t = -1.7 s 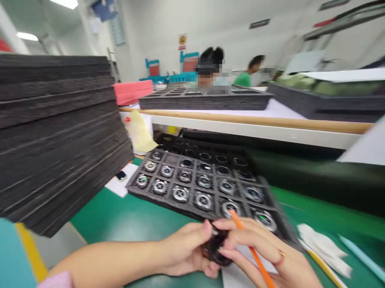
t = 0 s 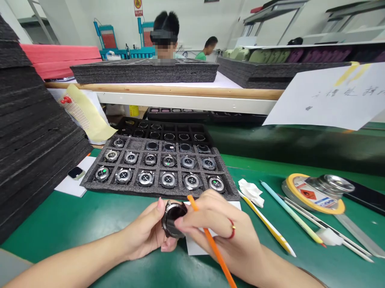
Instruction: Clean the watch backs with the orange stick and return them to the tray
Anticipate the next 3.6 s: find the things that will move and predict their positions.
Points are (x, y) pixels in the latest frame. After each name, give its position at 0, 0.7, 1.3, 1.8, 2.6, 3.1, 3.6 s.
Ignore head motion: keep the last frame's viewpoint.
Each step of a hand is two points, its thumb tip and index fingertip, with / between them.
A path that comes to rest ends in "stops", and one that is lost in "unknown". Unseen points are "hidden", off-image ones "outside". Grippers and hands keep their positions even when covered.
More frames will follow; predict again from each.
orange stick: (212, 242) (225, 236) (198, 237) (201, 237) (200, 240) (215, 238) (207, 244)
left hand: (167, 196)/(185, 220) (167, 198)/(187, 218) (169, 202)/(185, 216) (172, 204)/(182, 214) (172, 212)/(166, 214) (179, 219)/(164, 213) (177, 209)/(167, 211)
right hand: (187, 215)/(184, 221) (190, 211)/(190, 217) (168, 240)/(169, 202) (176, 241)/(172, 203) (178, 238)/(171, 209) (179, 220)/(185, 222) (180, 223)/(179, 227)

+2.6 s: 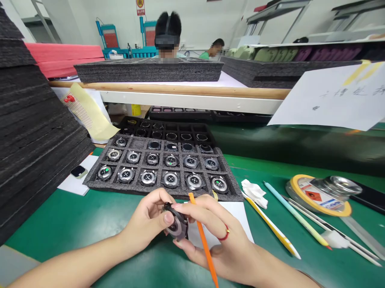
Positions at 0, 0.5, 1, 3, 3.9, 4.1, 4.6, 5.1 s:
round black smartwatch body: (176, 222) (172, 214) (173, 214) hidden (174, 224) (175, 224) (176, 222) (174, 221)
orange stick: (204, 240) (219, 239) (211, 244) hidden hidden (223, 250) (217, 246) (211, 235)
left hand: (176, 212)/(169, 214) (183, 219)/(167, 213) (181, 208)/(170, 211) unknown
right hand: (181, 238)/(175, 209) (182, 220)/(188, 222) (184, 223)/(183, 227) unknown

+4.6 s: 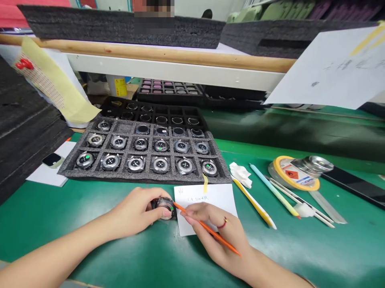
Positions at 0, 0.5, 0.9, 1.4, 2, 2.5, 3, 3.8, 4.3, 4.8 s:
orange stick: (206, 228) (201, 218) (206, 225) (207, 225) (209, 230) (208, 226) (205, 222) (198, 208) (202, 198) (195, 200)
right hand: (191, 219)/(189, 223) (189, 215)/(190, 220) (193, 217)/(194, 225) (194, 216)/(196, 225) (194, 216)/(196, 226) (194, 217)/(196, 226) (191, 214)/(194, 222) (187, 209)/(191, 217) (184, 201)/(188, 204) (183, 204)/(187, 208)

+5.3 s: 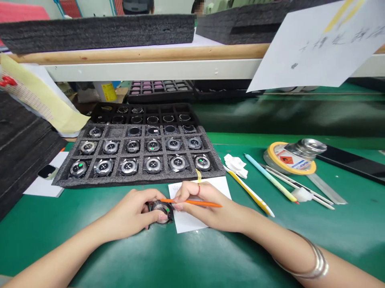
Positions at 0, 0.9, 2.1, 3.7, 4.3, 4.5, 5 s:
orange stick: (191, 202) (203, 216) (206, 223) outside (207, 211) (195, 206) (202, 207)
right hand: (179, 206)/(184, 211) (185, 210)/(191, 218) (189, 217)/(196, 227) (365, 135)/(335, 146) (185, 209)/(185, 210) (177, 207)/(178, 210) (181, 204)/(187, 209)

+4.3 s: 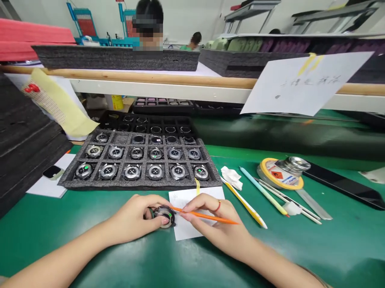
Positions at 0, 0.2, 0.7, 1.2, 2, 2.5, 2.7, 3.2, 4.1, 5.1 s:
orange stick: (205, 215) (194, 211) (200, 212) (207, 221) (206, 226) (197, 216) (208, 229) (205, 225) stops
left hand: (166, 220)/(172, 211) (167, 221)/(173, 214) (169, 219)/(173, 212) (169, 219)/(172, 214) (170, 218)/(171, 213) (169, 217)/(171, 211) (169, 218)/(170, 212) (176, 219)/(173, 207) (173, 219)/(171, 213) (172, 223)/(167, 215)
right hand: (185, 213)/(184, 214) (177, 211)/(178, 214) (182, 208)/(186, 214) (187, 211)/(189, 220) (188, 215)/(189, 224) (183, 213)/(185, 220) (187, 216)/(190, 225) (187, 218)/(193, 228) (189, 217)/(196, 228) (186, 221)/(191, 227)

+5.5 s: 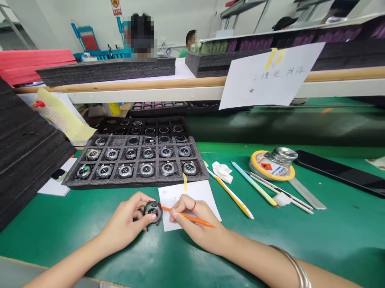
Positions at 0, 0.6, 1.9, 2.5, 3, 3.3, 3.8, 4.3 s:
orange stick: (188, 217) (188, 215) (181, 208) (295, 150) (339, 149) (332, 150) (205, 193) (179, 211)
left hand: (158, 213)/(155, 207) (160, 211)/(156, 207) (158, 211)/(154, 205) (147, 207)/(154, 195) unknown
right hand: (169, 210)/(174, 218) (171, 209)/(177, 217) (167, 206)/(172, 211) (271, 138)/(271, 139) (318, 137)/(309, 149) (318, 139)/(307, 150) (190, 187)/(187, 191) (166, 209)/(163, 213)

